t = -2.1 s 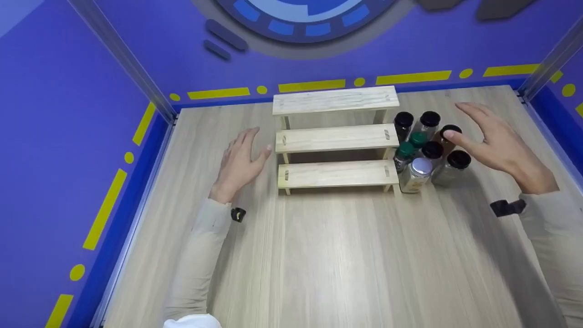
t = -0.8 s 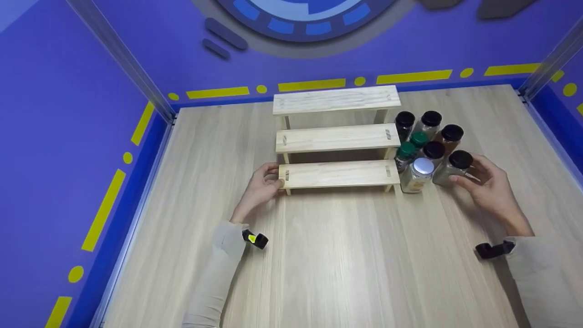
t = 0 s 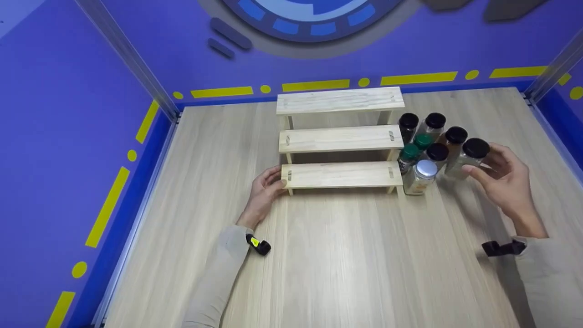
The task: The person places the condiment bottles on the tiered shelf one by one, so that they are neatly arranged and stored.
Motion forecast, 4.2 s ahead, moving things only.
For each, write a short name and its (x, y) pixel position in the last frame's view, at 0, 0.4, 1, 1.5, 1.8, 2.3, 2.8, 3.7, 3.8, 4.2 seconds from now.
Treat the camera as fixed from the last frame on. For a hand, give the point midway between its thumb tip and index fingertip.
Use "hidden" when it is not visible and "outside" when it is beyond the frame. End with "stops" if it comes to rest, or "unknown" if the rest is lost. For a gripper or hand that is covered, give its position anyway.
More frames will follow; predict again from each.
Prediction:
black-capped glass jar of gray-green spice: (466, 159) (471, 138) (434, 100) (393, 78) (372, 68) (333, 70) (304, 74) (291, 87) stops
right hand: (473, 161) (476, 140) (439, 98) (397, 74) (374, 65) (335, 67) (306, 70) (292, 83) (293, 83) (301, 79)

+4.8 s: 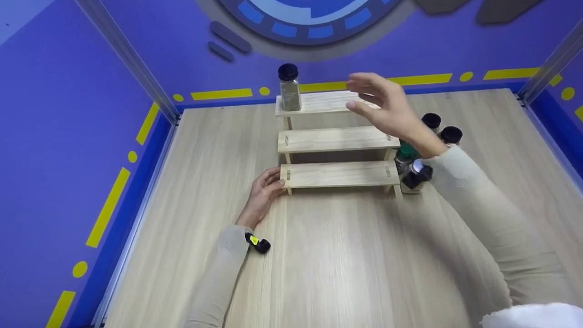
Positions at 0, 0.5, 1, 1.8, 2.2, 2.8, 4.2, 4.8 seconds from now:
silver-capped glass spice jar: (414, 177) (414, 177) (414, 177) (416, 177) (416, 178) (416, 180) (417, 141) (379, 95)
right hand: (351, 95) (401, 118) (428, 150) (430, 172) (429, 174) (428, 177) (423, 143) (383, 95)

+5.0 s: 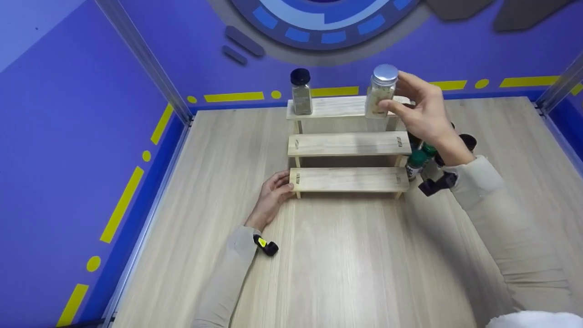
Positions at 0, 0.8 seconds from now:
silver-capped glass spice jar: (381, 92) (340, 84)
right hand: (384, 92) (342, 83)

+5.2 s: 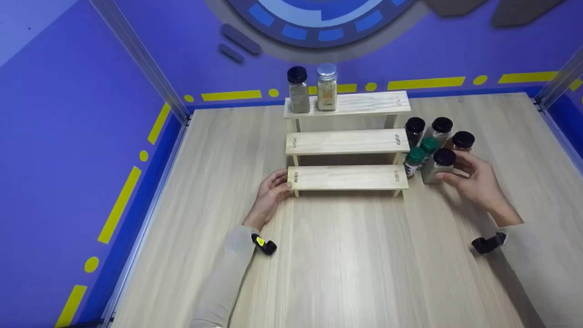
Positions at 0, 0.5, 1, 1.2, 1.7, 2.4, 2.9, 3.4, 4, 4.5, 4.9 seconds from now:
black-capped glass jar of gray-green spice: (438, 167) (450, 150) (435, 117) (424, 105) (394, 84) (369, 84) (362, 83) stops
right hand: (444, 168) (454, 151) (439, 117) (429, 103) (397, 81) (371, 80) (364, 80) (367, 81) (417, 77) (453, 108) (457, 136)

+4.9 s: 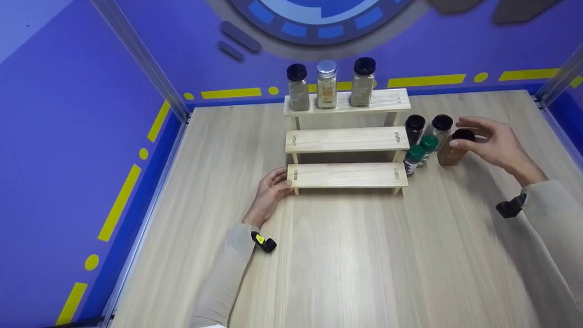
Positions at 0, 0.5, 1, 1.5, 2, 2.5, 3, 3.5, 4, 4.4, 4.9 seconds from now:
black-capped glass jar of orange-brown spice: (455, 149) (456, 146) (458, 145) (478, 120) (474, 91) (444, 74) (415, 68) (398, 74) (393, 81) stops
right hand: (457, 134) (457, 146) (457, 147) (478, 121) (474, 91) (445, 71) (413, 66) (397, 72) (393, 78) (400, 77) (427, 96)

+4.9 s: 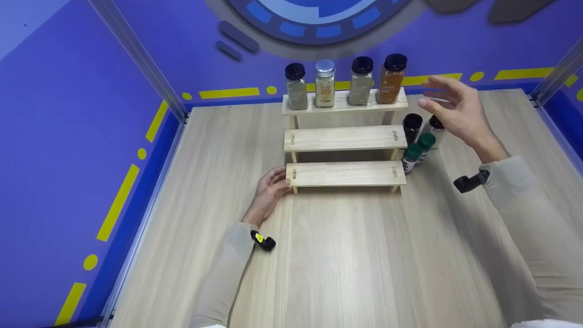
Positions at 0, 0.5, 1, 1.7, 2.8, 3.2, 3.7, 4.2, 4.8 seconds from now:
small green-capped spice bottle: (424, 148) (424, 148) (424, 148) (428, 140) (394, 106) (363, 105) (329, 108) (310, 115) (300, 124)
right hand: (425, 95) (429, 130) (427, 147) (430, 144) (396, 109) (365, 109) (333, 113) (314, 121) (304, 128)

